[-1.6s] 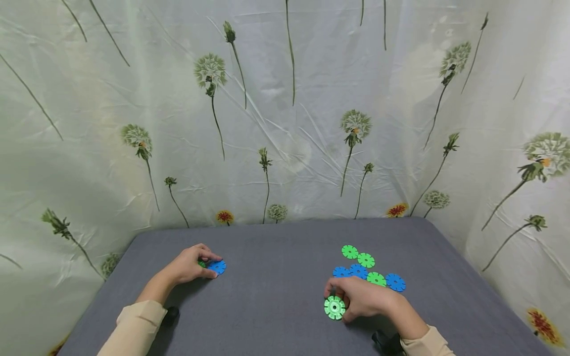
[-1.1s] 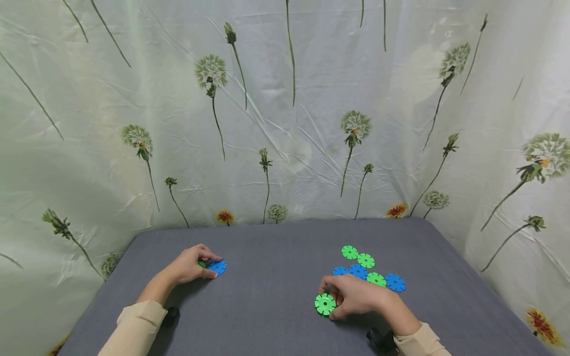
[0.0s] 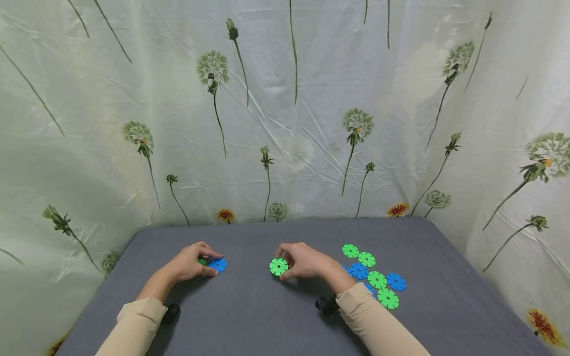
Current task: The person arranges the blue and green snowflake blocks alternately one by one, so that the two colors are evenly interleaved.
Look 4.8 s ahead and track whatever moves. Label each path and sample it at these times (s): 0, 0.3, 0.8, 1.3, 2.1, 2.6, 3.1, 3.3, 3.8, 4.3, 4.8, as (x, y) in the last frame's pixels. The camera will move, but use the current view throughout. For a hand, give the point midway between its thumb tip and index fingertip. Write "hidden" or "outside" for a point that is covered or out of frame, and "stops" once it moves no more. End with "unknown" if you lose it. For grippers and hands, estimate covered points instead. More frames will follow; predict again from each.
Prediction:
green snowflake block: (279, 266) (267, 263) (252, 262) (245, 262) (242, 263) stops
right hand: (275, 272) (263, 268) (247, 267) (240, 267) stops

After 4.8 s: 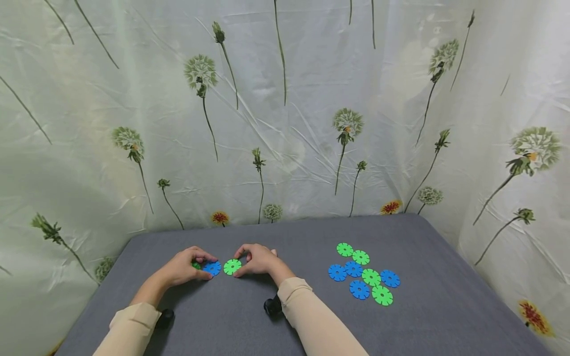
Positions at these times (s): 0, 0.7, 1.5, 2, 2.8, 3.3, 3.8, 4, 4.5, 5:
left hand: (211, 272) (210, 272) (216, 269) (228, 269) stops
right hand: (231, 270) (231, 270) (234, 266) (264, 264) (319, 269) (333, 274) stops

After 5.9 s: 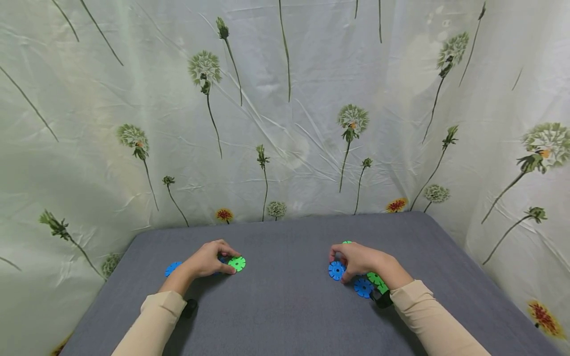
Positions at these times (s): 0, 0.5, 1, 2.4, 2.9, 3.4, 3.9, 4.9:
blue snowflake block: (337, 270) (338, 271) (333, 270) (273, 260) (262, 262) (257, 262) stops
right hand: (335, 276) (336, 278) (331, 275) (269, 264) (257, 265) (253, 265) stops

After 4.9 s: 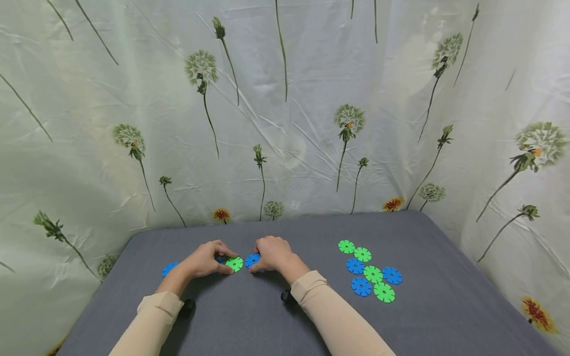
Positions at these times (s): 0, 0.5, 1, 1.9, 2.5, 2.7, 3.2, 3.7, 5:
left hand: (232, 268) (232, 268) (232, 268) (234, 267) (243, 263) (247, 263) (249, 265) stops
right hand: (250, 265) (250, 265) (249, 265) (250, 263) (294, 242) (310, 239) (334, 241) (339, 246) (341, 245)

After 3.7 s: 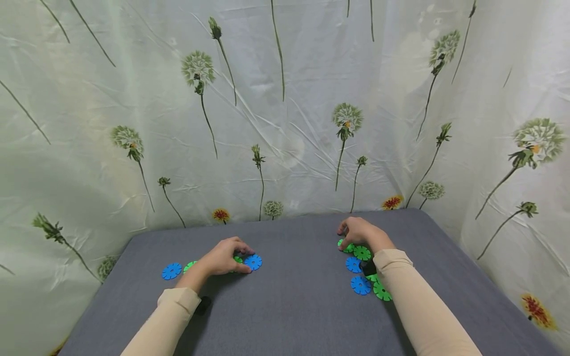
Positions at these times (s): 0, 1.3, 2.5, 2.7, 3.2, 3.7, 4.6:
green snowflake block: (346, 244) (343, 240) (342, 241) (342, 241) (339, 241) (328, 241) (300, 252)
right hand: (338, 245) (340, 244) (340, 246) (340, 246) (337, 245) (325, 245) (297, 255)

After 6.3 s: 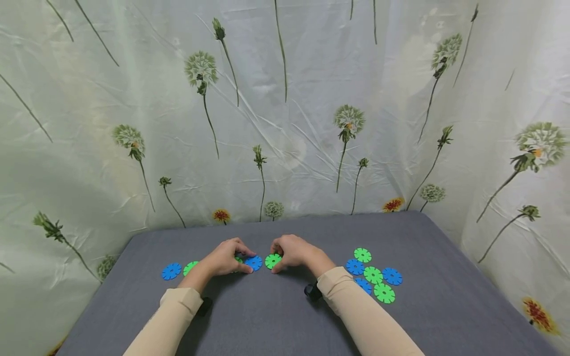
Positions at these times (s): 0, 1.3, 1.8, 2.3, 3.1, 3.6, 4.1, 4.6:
left hand: (251, 266) (252, 267) (251, 266) (251, 267) (255, 264) (267, 265) stops
right hand: (269, 266) (269, 266) (269, 267) (269, 267) (280, 259) (317, 259) (351, 280) (359, 291)

